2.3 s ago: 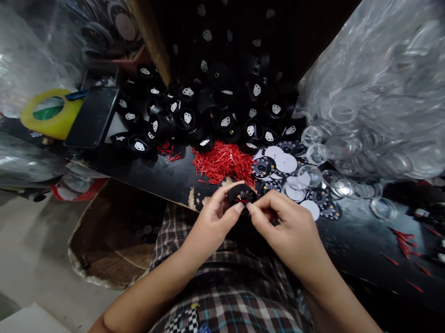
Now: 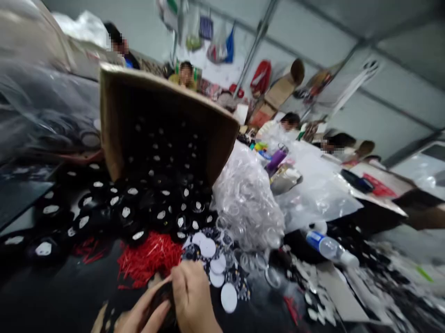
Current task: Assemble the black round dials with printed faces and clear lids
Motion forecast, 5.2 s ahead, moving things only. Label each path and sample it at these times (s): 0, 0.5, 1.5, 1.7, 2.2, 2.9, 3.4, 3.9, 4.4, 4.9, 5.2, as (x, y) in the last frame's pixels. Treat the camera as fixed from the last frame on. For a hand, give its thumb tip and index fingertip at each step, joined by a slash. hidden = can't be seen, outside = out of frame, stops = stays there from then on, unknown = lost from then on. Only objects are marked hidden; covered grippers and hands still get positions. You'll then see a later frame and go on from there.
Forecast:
black round dial case: hidden hidden (151, 294) (155, 295) (163, 282) (166, 277) (174, 288) (150, 304) (153, 287) (147, 280) (173, 279)
printed dial face: hidden hidden hidden (200, 252) (210, 250) (186, 280) (178, 286) (151, 303) (153, 287) (148, 278) (174, 280)
red needle: hidden hidden hidden hidden hidden hidden hidden (172, 282) (169, 283) (170, 292) (173, 288)
left hand: (170, 296)/(174, 276) (107, 290)/(113, 265) (163, 297)/(164, 276) (161, 284)/(169, 276) (153, 268)/(169, 268) (157, 276)/(168, 264) (176, 294)/(181, 272) (153, 309)/(158, 289) (154, 289)/(160, 281) (158, 286)/(155, 262) (175, 287)/(178, 270)
right hand: (183, 265)/(176, 285) (158, 308)/(153, 320) (193, 270)/(192, 252) (200, 253)/(201, 244) (203, 250)/(205, 246) (188, 274)/(187, 266) (183, 282)/(189, 275) (178, 291)/(175, 292) (173, 285)/(172, 289) (177, 292)/(176, 302) (179, 290)/(178, 300)

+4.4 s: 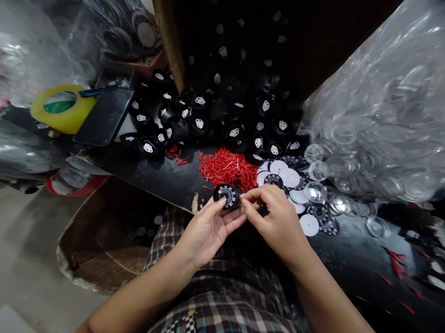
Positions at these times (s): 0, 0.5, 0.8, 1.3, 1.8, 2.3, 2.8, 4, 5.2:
black round dial case: (226, 196) (221, 189) (246, 195) (245, 206) (246, 208) (246, 204) (250, 202) (267, 224) hidden
black round dial case: (148, 147) (148, 147) (148, 147) (148, 147) (148, 147) (148, 147) (148, 147) (148, 147) (136, 146)
printed dial face: (226, 196) (221, 188) (248, 196) (248, 199) (249, 202) (250, 205) hidden hidden hidden
red needle: (241, 197) (245, 205) (248, 203) hidden hidden hidden hidden hidden hidden
left hand: (227, 198)/(232, 194) (233, 197)/(226, 177) (250, 203)/(251, 189) (244, 218)/(249, 198) (245, 222)/(249, 198) (247, 213)/(251, 195) (248, 206)/(250, 193) (275, 227)/(279, 204) (166, 153)/(159, 141)
right hand: (246, 200)/(245, 203) (254, 208)/(252, 215) (255, 206)/(253, 213) (256, 214)/(257, 226) (259, 217)/(254, 225) (256, 216)/(257, 225) (262, 206)/(257, 213) (283, 200)/(272, 216) (273, 188)/(279, 175)

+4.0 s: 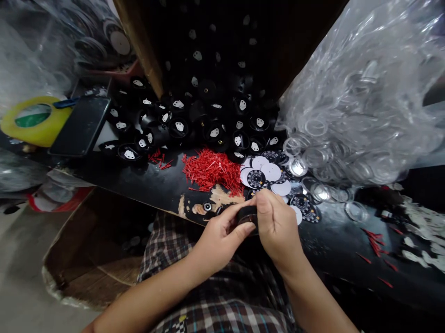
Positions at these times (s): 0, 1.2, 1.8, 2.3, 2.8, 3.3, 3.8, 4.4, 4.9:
black round dial case: (129, 154) (112, 154) (228, 195) (231, 193) (228, 205) (187, 179) (213, 189) (219, 192) (224, 197)
printed dial face: hidden (257, 178) (260, 184) (233, 192) (230, 206) (188, 178) (215, 189) (220, 191) (226, 197)
red needle: hidden hidden hidden hidden hidden (237, 181) (235, 186) (233, 188) (240, 196)
left hand: (254, 220)/(258, 198) (144, 159)/(138, 148) (212, 184)/(228, 183) (227, 193)/(230, 180) (236, 213)/(237, 195) (192, 181)/(191, 172) (213, 189)/(215, 179) (218, 191)/(220, 183) (222, 198)/(227, 186)
right hand: (259, 194)/(252, 209) (255, 183)/(260, 170) (267, 185)/(270, 182) (243, 189)/(244, 185) (237, 203)/(242, 201) (236, 181)/(239, 181) (237, 187)/(237, 191) (236, 191)/(232, 193) (243, 200)/(243, 203)

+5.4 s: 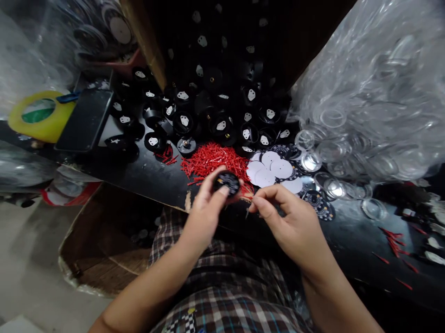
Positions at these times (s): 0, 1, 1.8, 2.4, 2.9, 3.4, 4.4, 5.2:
black round dial case: (226, 184) (240, 197) (257, 196) (260, 192) (267, 211) (261, 209) hidden hidden
black round dial case: (186, 146) (186, 146) (186, 146) (186, 146) (186, 146) (186, 146) (189, 147) (221, 183)
printed dial face: (227, 183) hidden hidden (260, 192) hidden hidden hidden hidden
clear round lid: hidden hidden hidden (262, 191) (268, 212) (261, 209) hidden hidden
left hand: (229, 188)/(226, 169) (240, 207)/(245, 187) (251, 202)/(247, 181) (252, 186)/(263, 188) (271, 213)/(273, 191) (266, 209)/(271, 195) (191, 151)/(183, 136) (206, 171)/(226, 173)
right hand: (255, 199)/(254, 205) (250, 205)/(253, 218) (289, 193)/(281, 193) (278, 204)/(269, 190) (274, 181)/(267, 201) (272, 178)/(266, 201) (237, 203)/(234, 214) (270, 186)/(261, 182)

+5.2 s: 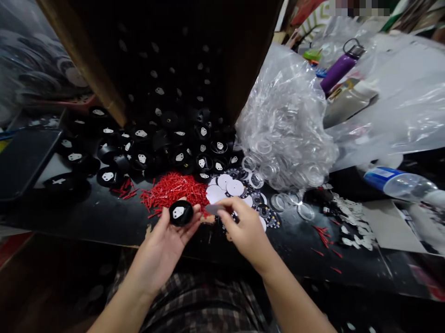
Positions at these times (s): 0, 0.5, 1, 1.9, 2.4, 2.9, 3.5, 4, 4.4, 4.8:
black round dial case: (181, 213) (190, 221) (201, 222) (196, 235) (169, 229) (170, 229) (189, 217) (191, 221) stops
printed dial face: (216, 209) (210, 222) (205, 222) (198, 237) (171, 228) (172, 228) (191, 216) (195, 221) (199, 221) (202, 221)
red needle: hidden hidden hidden hidden hidden hidden (190, 226) (197, 227) (200, 226) (203, 225)
left hand: (163, 204)/(184, 203) (177, 211)/(191, 204) (200, 225)/(203, 208) (200, 242)/(203, 224) (171, 228)/(174, 218) (170, 229)/(173, 218) (189, 222)/(187, 205) (196, 229)/(195, 215) (195, 230)/(197, 211) (191, 223)/(196, 210)
right hand: (222, 210)/(215, 207) (218, 222)/(212, 213) (210, 217)/(209, 215) (207, 234)/(206, 225) (196, 219)/(200, 223) (195, 221)/(199, 224) (199, 227)/(199, 231) (202, 227)/(203, 235) (200, 229)/(207, 243) (202, 221)/(200, 229)

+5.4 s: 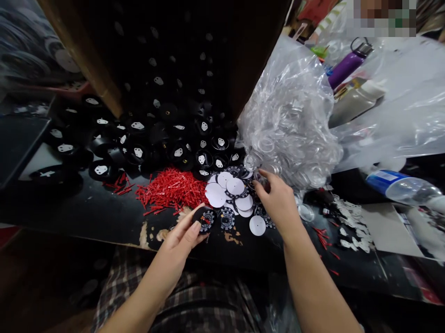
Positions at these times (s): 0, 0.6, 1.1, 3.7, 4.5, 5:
clear round lid: (260, 179) (226, 207) (203, 225) hidden hidden hidden
left hand: (199, 220)/(204, 206) (197, 216)/(208, 212) (211, 228)/(211, 206) unknown
right hand: (257, 180)/(258, 171) (236, 203)/(226, 198) (213, 216)/(204, 211) unknown

